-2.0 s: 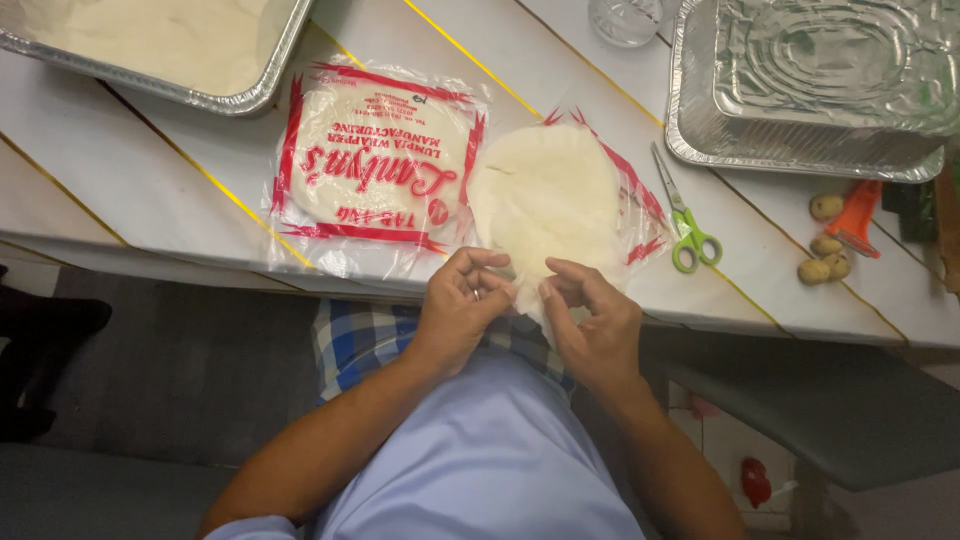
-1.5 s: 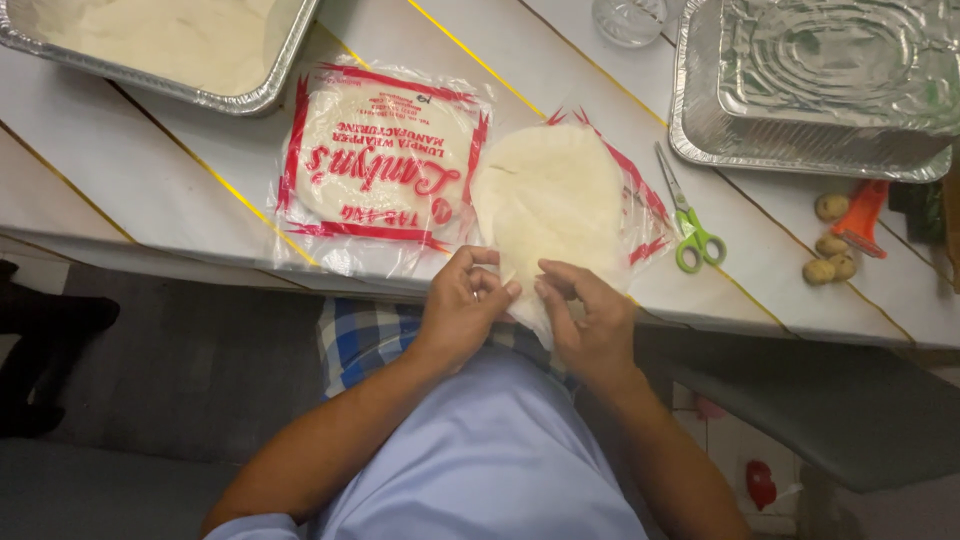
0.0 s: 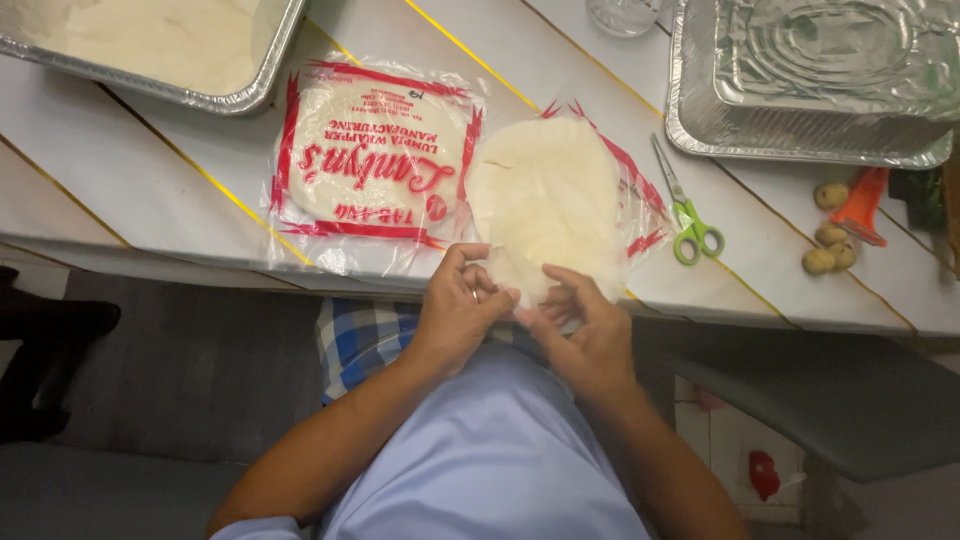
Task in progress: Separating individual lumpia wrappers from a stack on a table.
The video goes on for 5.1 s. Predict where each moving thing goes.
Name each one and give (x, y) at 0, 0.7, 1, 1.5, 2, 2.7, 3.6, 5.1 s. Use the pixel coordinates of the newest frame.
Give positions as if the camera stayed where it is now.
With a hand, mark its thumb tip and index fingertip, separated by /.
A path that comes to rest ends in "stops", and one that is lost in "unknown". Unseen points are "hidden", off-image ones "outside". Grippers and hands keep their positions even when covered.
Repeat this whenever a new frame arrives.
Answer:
left hand: (514, 294)/(490, 257) (524, 298)/(489, 258) (513, 296)/(488, 256) (511, 296)/(492, 263) (511, 282)/(496, 255) (510, 275)/(503, 265) (509, 285)/(508, 289) (518, 290)/(514, 292)
right hand: (522, 317)/(547, 270) (533, 292)/(539, 268) (549, 281)/(556, 254) (556, 279)/(560, 255) (528, 283)/(535, 259) (532, 294)/(536, 292) (542, 277)/(539, 276) (526, 281)/(526, 260)

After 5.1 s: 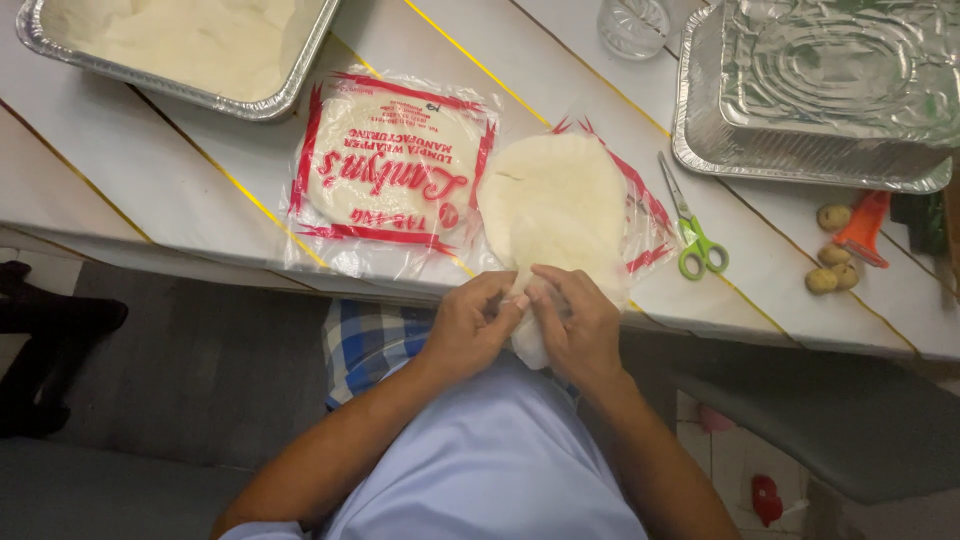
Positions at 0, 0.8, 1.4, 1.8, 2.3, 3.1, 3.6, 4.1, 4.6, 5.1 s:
thin round lumpia wrapper: (550, 255) (549, 254) (550, 254) (550, 257) (549, 257) (546, 261) (546, 261) (540, 237) stops
left hand: (525, 296)/(521, 298) (516, 290)/(513, 299) (507, 293)/(503, 301) (510, 286)/(507, 295) (512, 289)/(511, 299) (505, 285)/(499, 301) (516, 279)/(505, 277) (503, 256)/(498, 255) (507, 262)/(505, 265) (501, 259)/(499, 269)
right hand: (533, 288)/(534, 268) (546, 283)/(547, 288) (524, 294)/(537, 278) (536, 285)/(540, 287) (541, 284)/(544, 286) (534, 283)/(534, 279) (538, 282)/(535, 281) (529, 252)/(531, 249) (521, 261)/(521, 240) (552, 246)/(542, 240)

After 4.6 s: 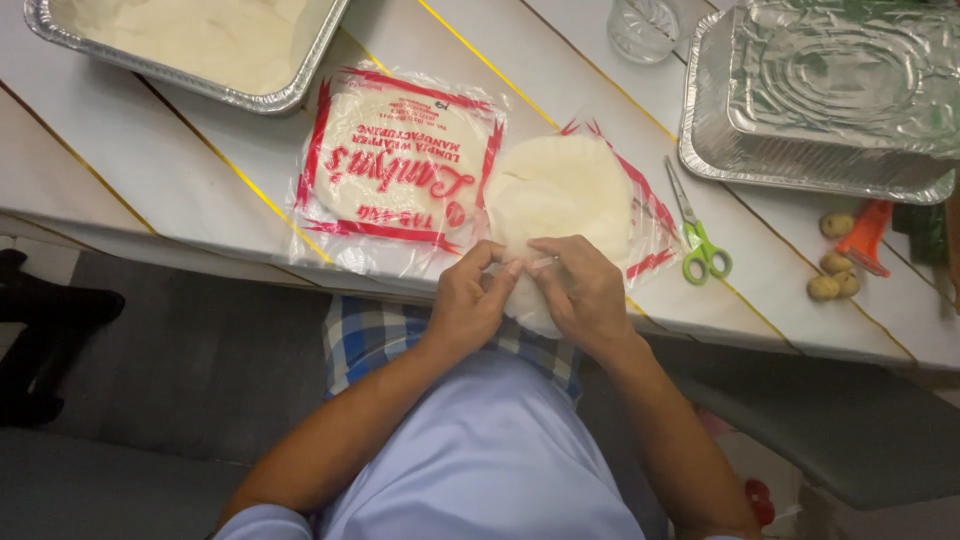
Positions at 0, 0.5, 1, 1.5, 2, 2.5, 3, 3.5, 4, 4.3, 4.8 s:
left hand: (516, 263)/(514, 266) (510, 260)/(508, 270) (509, 262)/(506, 269) (509, 265)/(506, 272) (503, 263)/(504, 270) (497, 258)/(497, 267) (505, 258)/(502, 260) (509, 272)/(509, 246) (519, 265)/(517, 255) (510, 258)/(510, 271) (499, 257)/(502, 274)
right hand: (531, 263)/(531, 242) (563, 248)/(551, 242) (530, 274)/(548, 210) (537, 255)/(557, 212) (559, 252)/(586, 216) (599, 252)/(642, 222) (730, 258)/(718, 225) (507, 269)/(532, 227) (527, 257)/(532, 260) (535, 252)/(537, 258) (543, 253)/(545, 259)

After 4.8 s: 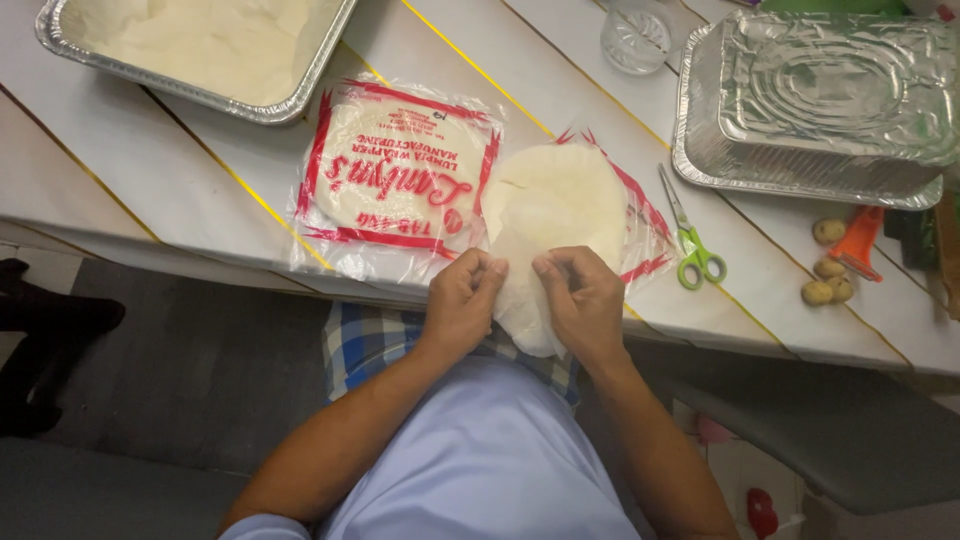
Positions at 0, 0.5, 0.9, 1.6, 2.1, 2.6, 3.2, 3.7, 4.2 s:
thin round lumpia wrapper: (549, 247) (552, 247) (550, 249) (549, 251) (549, 252) (550, 253) (549, 258) (558, 256) (580, 257)
left hand: (498, 262)/(500, 279) (513, 263)/(516, 269) (509, 263)/(512, 270) (510, 253)/(510, 261) (510, 250)/(509, 261) (534, 281)/(520, 263) (526, 278)/(515, 260) (536, 254)/(529, 256) (593, 245)/(580, 253)
right hand: (540, 257)/(542, 263) (529, 264)/(534, 260) (544, 255)/(545, 265) (551, 261)/(555, 270) (569, 253)/(564, 267) (550, 273)/(558, 265) (568, 263)/(568, 274) (578, 277)/(578, 285) (599, 253)/(601, 254)

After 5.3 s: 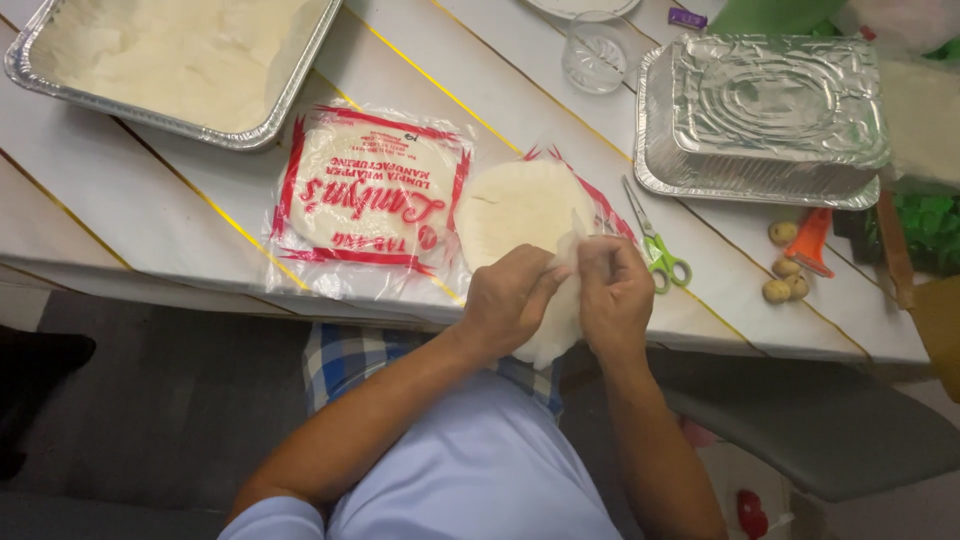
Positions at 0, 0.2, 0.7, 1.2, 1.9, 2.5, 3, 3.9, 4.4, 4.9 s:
thin round lumpia wrapper: (552, 270) (553, 266) (559, 270) (573, 268) (587, 275) (581, 266) (578, 266) (570, 266) stops
left hand: (565, 268)/(552, 276) (571, 272)/(551, 265) (562, 246)/(552, 259) (598, 240)/(590, 255) (592, 238)/(581, 254) (573, 228)/(566, 246) (563, 224)/(557, 245) (551, 223)/(546, 243) (557, 215)/(550, 232) (553, 243)/(544, 258)
right hand: (585, 241)/(584, 252) (584, 244)/(580, 252) (604, 247)/(593, 262) (610, 233)/(616, 233) (639, 217)/(621, 236) (620, 226)/(608, 244) (622, 224)/(610, 245) (605, 232)/(602, 249) (564, 252)/(576, 246) (592, 245)/(592, 258)

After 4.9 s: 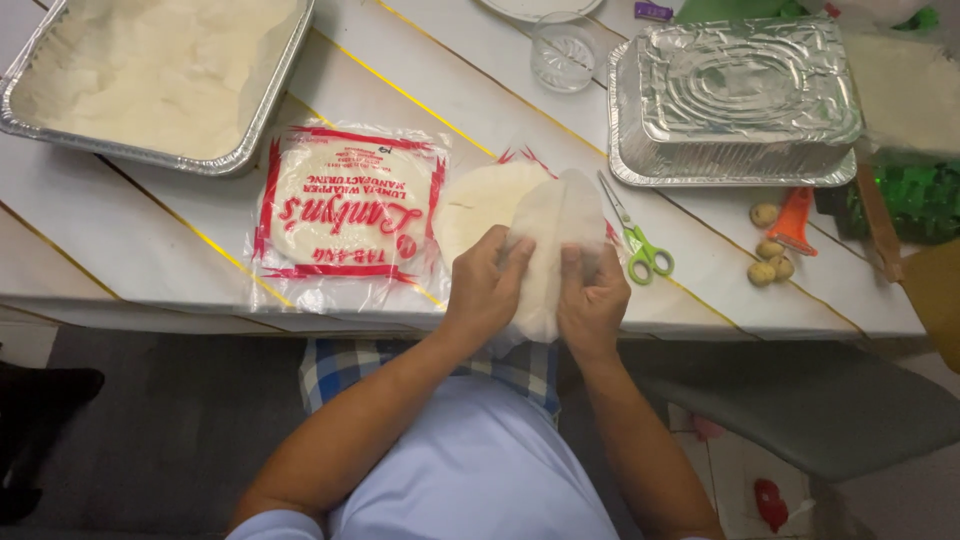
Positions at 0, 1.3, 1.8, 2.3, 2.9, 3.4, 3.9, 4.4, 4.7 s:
thin round lumpia wrapper: (545, 255) (519, 248) (520, 252) (530, 254) (527, 258) (546, 256) (556, 259) stops
left hand: (528, 240)/(522, 255) (496, 268)/(467, 214) (542, 312)/(546, 273) (542, 293)/(550, 282) (543, 316)/(553, 309) (574, 279)/(582, 263) (579, 264)/(573, 261) (589, 272)/(581, 270) (583, 264)/(575, 261)
right hand: (566, 239)/(568, 252) (536, 300)/(561, 250) (542, 297)/(550, 261) (591, 323)/(616, 310) (552, 339)/(586, 308) (578, 292)/(609, 267) (578, 288)/(600, 273) (588, 275)/(595, 273) (596, 281)/(597, 283)

